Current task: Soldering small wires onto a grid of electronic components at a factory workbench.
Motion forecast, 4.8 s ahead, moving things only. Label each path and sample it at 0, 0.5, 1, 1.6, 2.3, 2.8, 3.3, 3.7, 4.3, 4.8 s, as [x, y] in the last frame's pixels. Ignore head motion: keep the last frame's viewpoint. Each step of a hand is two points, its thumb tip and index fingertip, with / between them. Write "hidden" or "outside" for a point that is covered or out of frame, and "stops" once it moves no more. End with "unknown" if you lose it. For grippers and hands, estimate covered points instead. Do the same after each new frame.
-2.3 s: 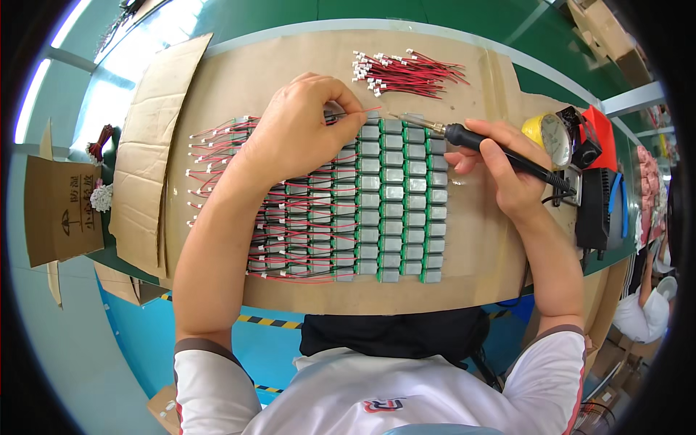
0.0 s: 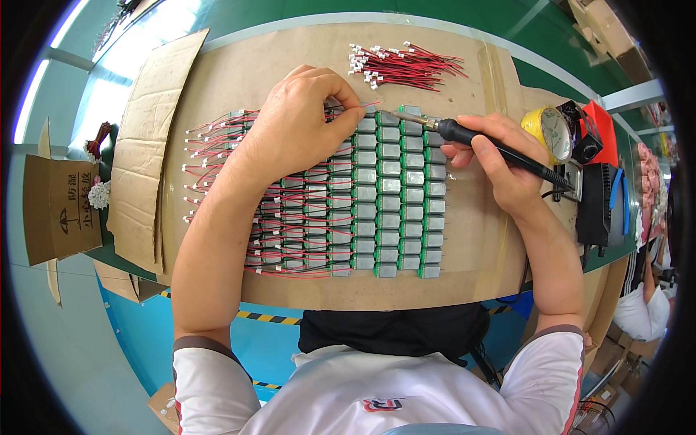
right hand: [474, 140]/[459, 120] [471, 140]/[456, 120] [476, 138]/[460, 119] [476, 140]/[463, 122] [477, 142]/[464, 124] [477, 141]/[466, 122] [484, 144]/[471, 123] [474, 152]/[463, 130] stops

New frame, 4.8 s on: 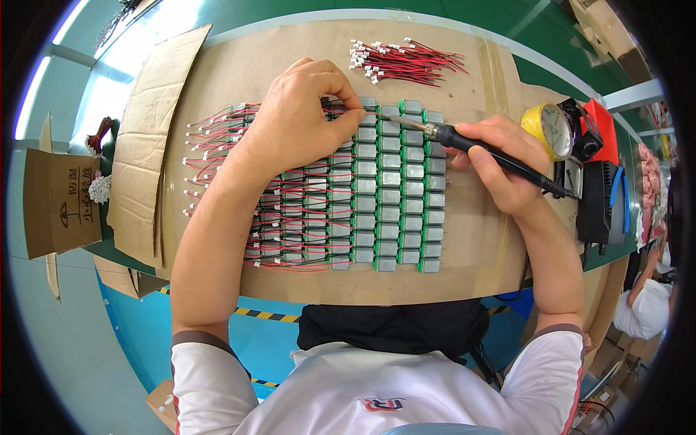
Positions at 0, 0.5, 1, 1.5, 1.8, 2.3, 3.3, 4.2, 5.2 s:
black soldering iron: [472, 146] [472, 146] [475, 145] [474, 144] [480, 137] [501, 117] [504, 127] [519, 122] [498, 133]
red and black wire with white connector: hidden hidden hidden hidden hidden hidden hidden [438, 131] [341, 102]
right hand: [472, 149]/[460, 127] [472, 150]/[461, 128] [474, 148]/[463, 126] [475, 146]/[464, 123] [478, 138]/[468, 114] [488, 126]/[485, 96] [480, 127]/[486, 102] [485, 129]/[491, 95] [492, 145]/[485, 101]

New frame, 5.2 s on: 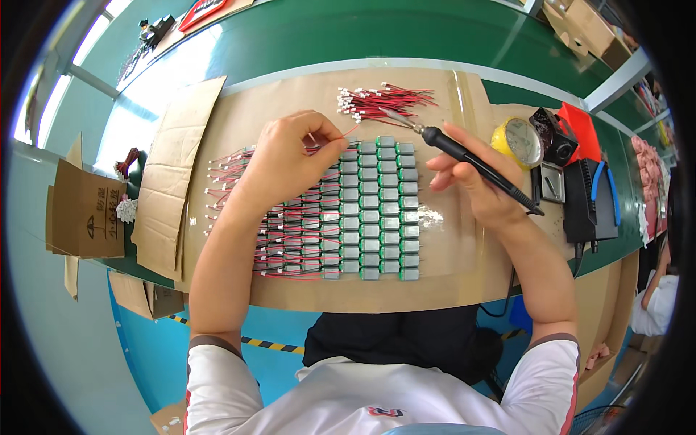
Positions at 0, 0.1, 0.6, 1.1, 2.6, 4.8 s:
black soldering iron: [459, 152] [455, 156] [446, 167] stops
red and black wire with white connector: [329, 142] [329, 151] stops
right hand: [454, 163]/[445, 126] [451, 164]/[440, 134] [446, 170]/[430, 152] stops

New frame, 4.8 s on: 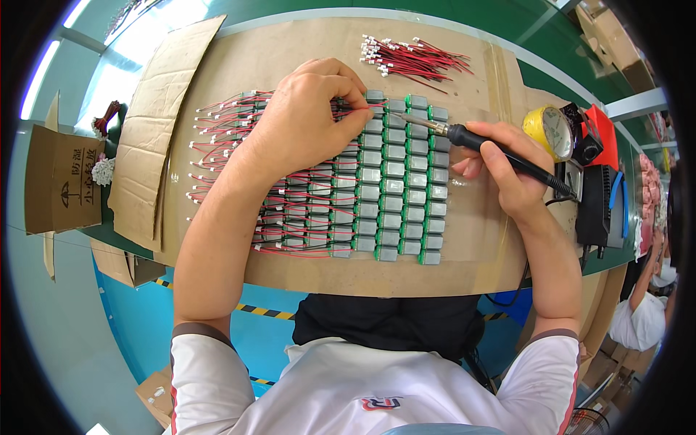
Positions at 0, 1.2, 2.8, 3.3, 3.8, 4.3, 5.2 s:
black soldering iron: [482, 145] [487, 143] [483, 149] [484, 147] [491, 138] [514, 127] [527, 125]
right hand: [483, 145]/[468, 125] [487, 144]/[473, 124] [483, 150]/[470, 130] [485, 147]/[471, 127] [491, 139]/[480, 117] [508, 123]/[506, 99] [508, 120]/[510, 89]

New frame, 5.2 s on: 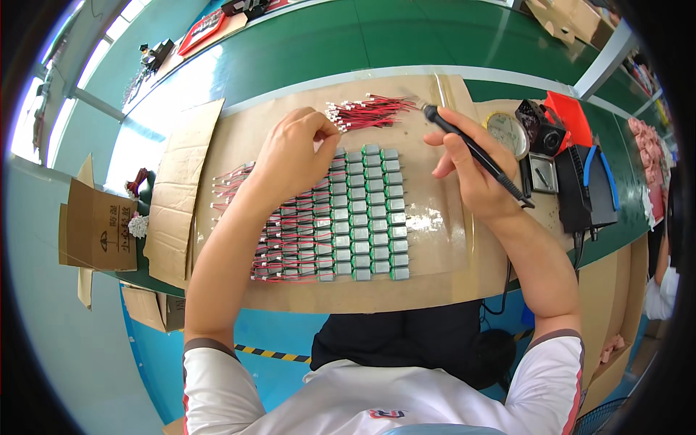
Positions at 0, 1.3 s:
black soldering iron: [462, 139] [433, 165]
red and black wire with white connector: [324, 141] [320, 167]
left hand: [333, 137]/[330, 134] [341, 169]/[339, 168]
right hand: [443, 141]/[439, 114] [423, 177]/[412, 146]

